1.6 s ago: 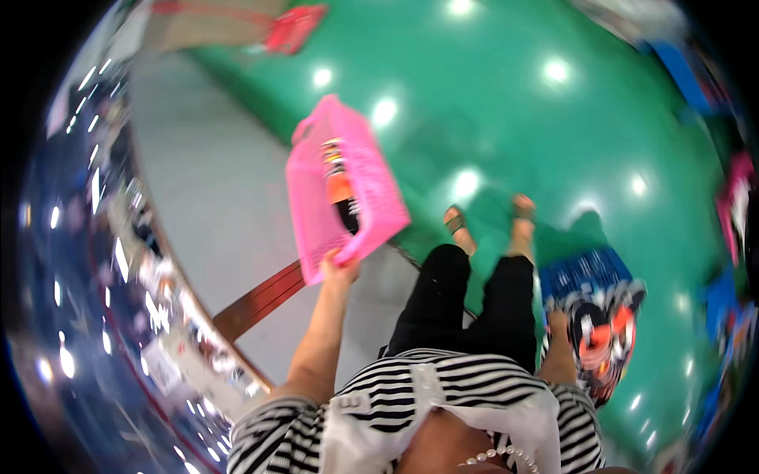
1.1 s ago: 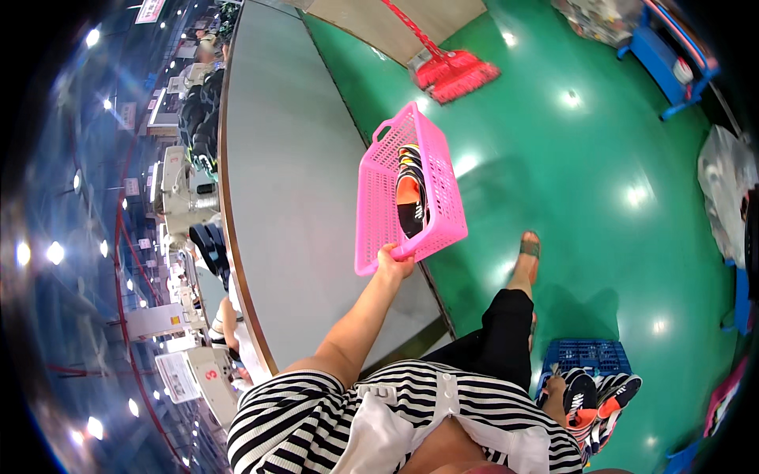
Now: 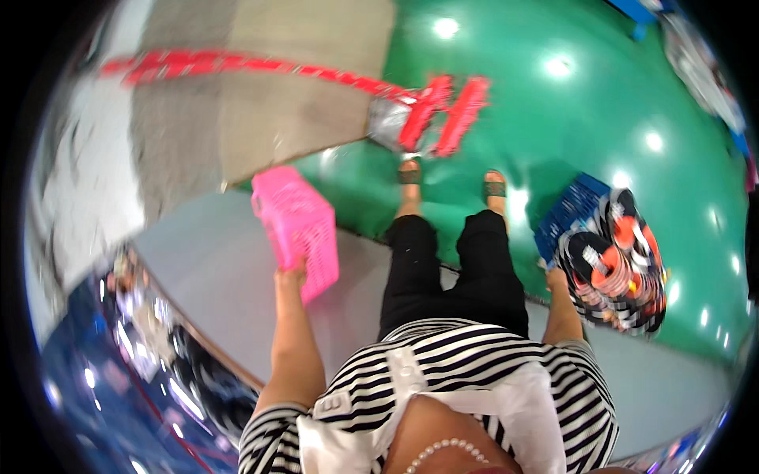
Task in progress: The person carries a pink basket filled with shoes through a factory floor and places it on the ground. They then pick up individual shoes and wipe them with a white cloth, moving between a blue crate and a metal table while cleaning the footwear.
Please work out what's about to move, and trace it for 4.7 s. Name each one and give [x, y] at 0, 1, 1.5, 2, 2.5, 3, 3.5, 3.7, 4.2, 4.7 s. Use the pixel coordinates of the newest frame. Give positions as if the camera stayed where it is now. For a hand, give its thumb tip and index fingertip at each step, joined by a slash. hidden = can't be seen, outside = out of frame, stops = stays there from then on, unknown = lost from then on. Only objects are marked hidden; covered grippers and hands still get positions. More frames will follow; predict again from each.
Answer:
pink plastic basket: [296, 231] [236, 236] [219, 236] [214, 240] [249, 201] [254, 186] [219, 191] [210, 170] [204, 138] [191, 123]
blue crate of shoe uppers: [595, 251] [562, 305] [518, 299] [499, 336] [529, 327] [527, 291] [463, 256] [409, 239] [335, 196] [303, 172]
small stack of black and orange shoe uppers: hidden hidden hidden hidden hidden [257, 189] [224, 195] [214, 175] [206, 138] [192, 124]
left hand: [280, 262]/[291, 253] [243, 251]/[242, 253] [213, 260]/[210, 260] [196, 251]/[196, 250] [220, 221]/[227, 220] [222, 225]/[231, 216] [206, 222]/[205, 219] [198, 201]/[196, 198] [187, 170]/[185, 165] [178, 146]/[177, 140]
right hand: [546, 274]/[548, 278] [459, 306]/[463, 302] [440, 305]/[445, 303] [417, 325]/[424, 323] [434, 327]/[444, 324] [443, 322]/[447, 321] [409, 290]/[417, 284] [375, 256]/[382, 254] [325, 219]/[329, 217] [303, 183]/[306, 182]

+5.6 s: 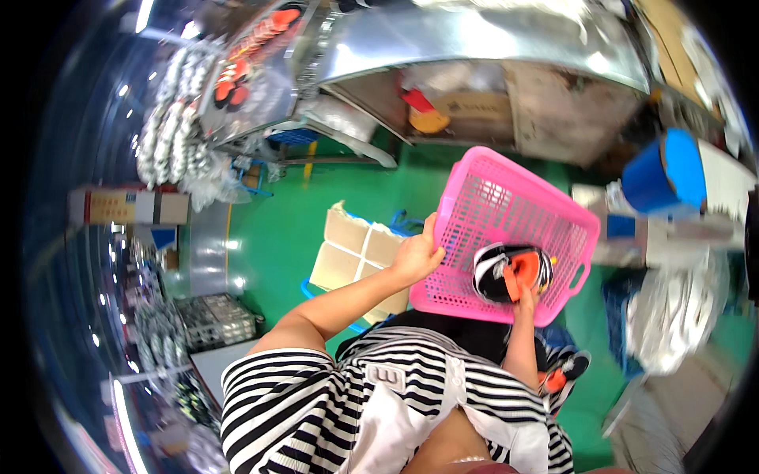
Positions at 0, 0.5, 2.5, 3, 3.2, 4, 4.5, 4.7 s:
pink plastic basket: [508, 237] [309, 179] hidden hidden hidden [344, 122] stops
blue chair with beige cushion: [358, 263] [358, 263] [358, 263] [358, 263] [358, 263] [399, 213] [459, 194] [462, 158]
small stack of black and orange shoe uppers: [512, 271] [539, 224] [470, 188] [456, 177] [451, 187] [540, 284] [574, 331] [574, 327]
left hand: [436, 246]/[426, 211] [281, 229]/[262, 223] [325, 146]/[324, 151] [365, 180]/[362, 178] [386, 207]/[391, 206] [416, 228]/[417, 225] [475, 226]/[474, 226] [516, 176]/[517, 176]
right hand: [518, 278]/[529, 276] [554, 264]/[558, 249] [476, 176]/[488, 177] [451, 173]/[462, 175] [450, 181]/[461, 182] [545, 287]/[554, 283] [573, 335]/[579, 339] [576, 324]/[581, 328]

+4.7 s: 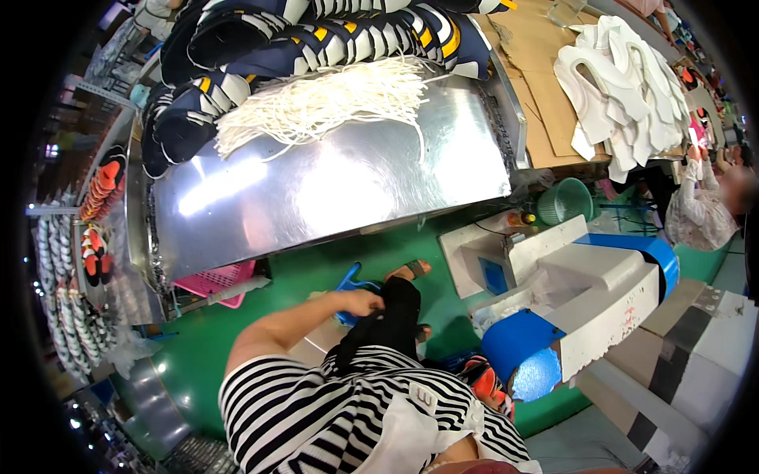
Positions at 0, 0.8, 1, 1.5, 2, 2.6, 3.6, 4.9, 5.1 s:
small stack of black and orange shoe uppers: [484, 384] [466, 367] [467, 386] [435, 369] [435, 353] [429, 342] [438, 379] [438, 356] [453, 379]
pair of black and orange shoe uppers: hidden hidden hidden hidden hidden hidden [425, 354] [413, 334] [419, 335]
left hand: [377, 316]/[378, 308] [382, 125]/[377, 106] [424, 265]/[432, 248] [485, 246]/[495, 230] [503, 236]/[511, 225] [459, 321]/[466, 316] [445, 363]/[453, 357] [436, 346]/[433, 337] [452, 354]/[454, 344]
right hand: [483, 385]/[491, 380] [472, 374]/[484, 365] [468, 392]/[480, 382] [443, 368]/[451, 356] [443, 354]/[450, 347] [439, 346]/[451, 347] [469, 376]/[482, 368] [468, 354]/[474, 353] [462, 349]/[469, 349]

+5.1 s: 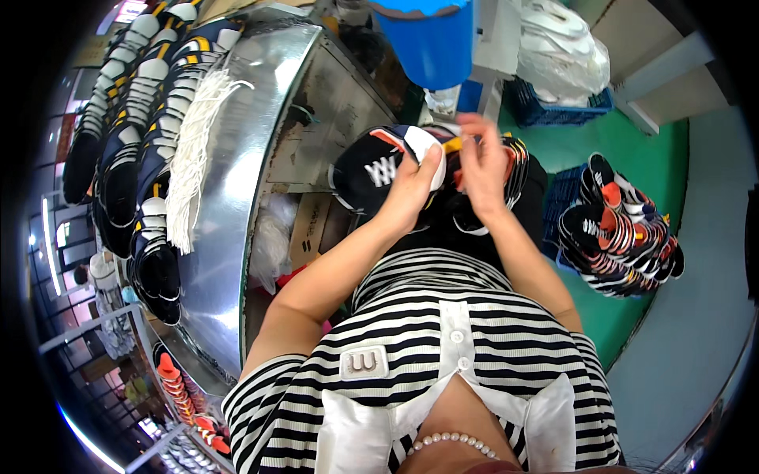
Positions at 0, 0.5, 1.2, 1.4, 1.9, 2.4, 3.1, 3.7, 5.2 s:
small stack of black and orange shoe uppers: [498, 180] [495, 181] [492, 182] [492, 182] [492, 182] [492, 188] [481, 193] [491, 172] [386, 139]
pair of black and orange shoe uppers: [385, 169] [406, 168] [382, 128] [372, 107] [408, 128] [194, 95] [210, 74] stops
left hand: [439, 148]/[447, 148] [422, 145]/[430, 151] [425, 128]/[419, 121] [414, 105]/[411, 97] [401, 80]/[412, 82] [220, 50]/[217, 50] [427, 150]/[451, 168] [462, 142]/[471, 152] [431, 127]/[429, 124]
right hand: [459, 141]/[462, 132] [465, 136]/[469, 139] [449, 119]/[449, 118] [444, 103]/[445, 106] [467, 88]/[467, 90] [511, 157]/[505, 135] [502, 162]/[515, 141] [567, 157]/[566, 152] [477, 127]/[488, 119]

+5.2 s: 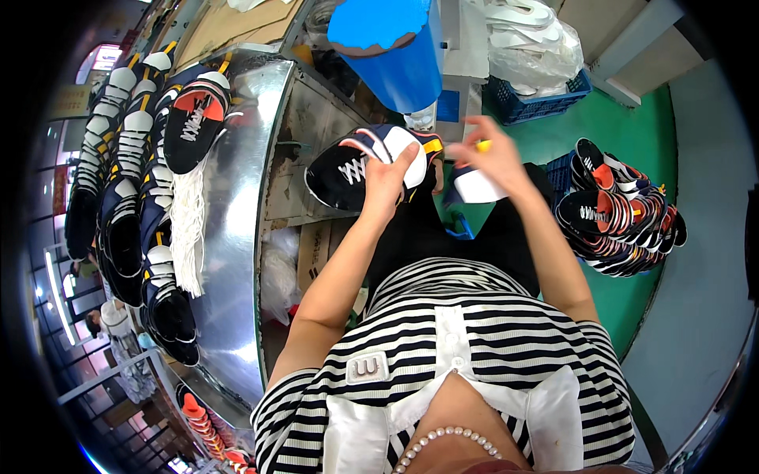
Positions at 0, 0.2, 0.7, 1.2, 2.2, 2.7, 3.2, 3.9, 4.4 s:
small stack of black and orange shoe uppers: [374, 166] [369, 145] [411, 151] [355, 170] [347, 145] [338, 159] [360, 149] [157, 225] [202, 126]
left hand: [414, 147]/[412, 144] [408, 129]/[405, 129] [364, 108]/[379, 108] [408, 150]/[397, 136] [387, 116]/[383, 111] [393, 116]/[387, 118] [391, 110]/[386, 109] [172, 157]/[161, 171] [210, 123]/[215, 126]
right hand: [459, 140]/[469, 129] [431, 127]/[436, 127] [442, 93]/[443, 103] [422, 132]/[428, 125] [434, 115]/[433, 116] [429, 108]/[432, 108] [434, 101]/[435, 101] [456, 153]/[457, 158] [494, 200]/[495, 206]

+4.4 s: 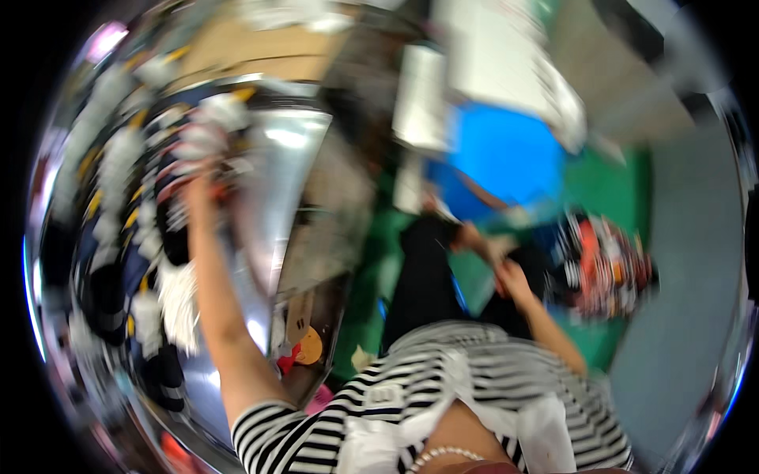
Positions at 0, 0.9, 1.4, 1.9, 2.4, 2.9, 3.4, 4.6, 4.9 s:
long stack of black and orange shoe uppers: hidden [594, 265] [587, 263] [573, 258] [562, 260] [585, 263] [517, 265] [450, 262] [455, 266]
left hand: [200, 168]/[205, 171] [580, 253]/[584, 236] [610, 242]/[606, 227] [565, 253]/[575, 246] [558, 266]/[570, 258] [597, 278]/[590, 260] [578, 263]/[577, 267] [437, 295]/[431, 261] [465, 284]/[462, 266]
right hand: [494, 266]/[493, 270] [624, 264]/[641, 272] [614, 257]/[634, 262] [613, 261]/[628, 268] [613, 260]/[625, 269] [620, 272]/[626, 279] [566, 253]/[567, 249] [500, 243]/[493, 209] [482, 247]/[472, 233]

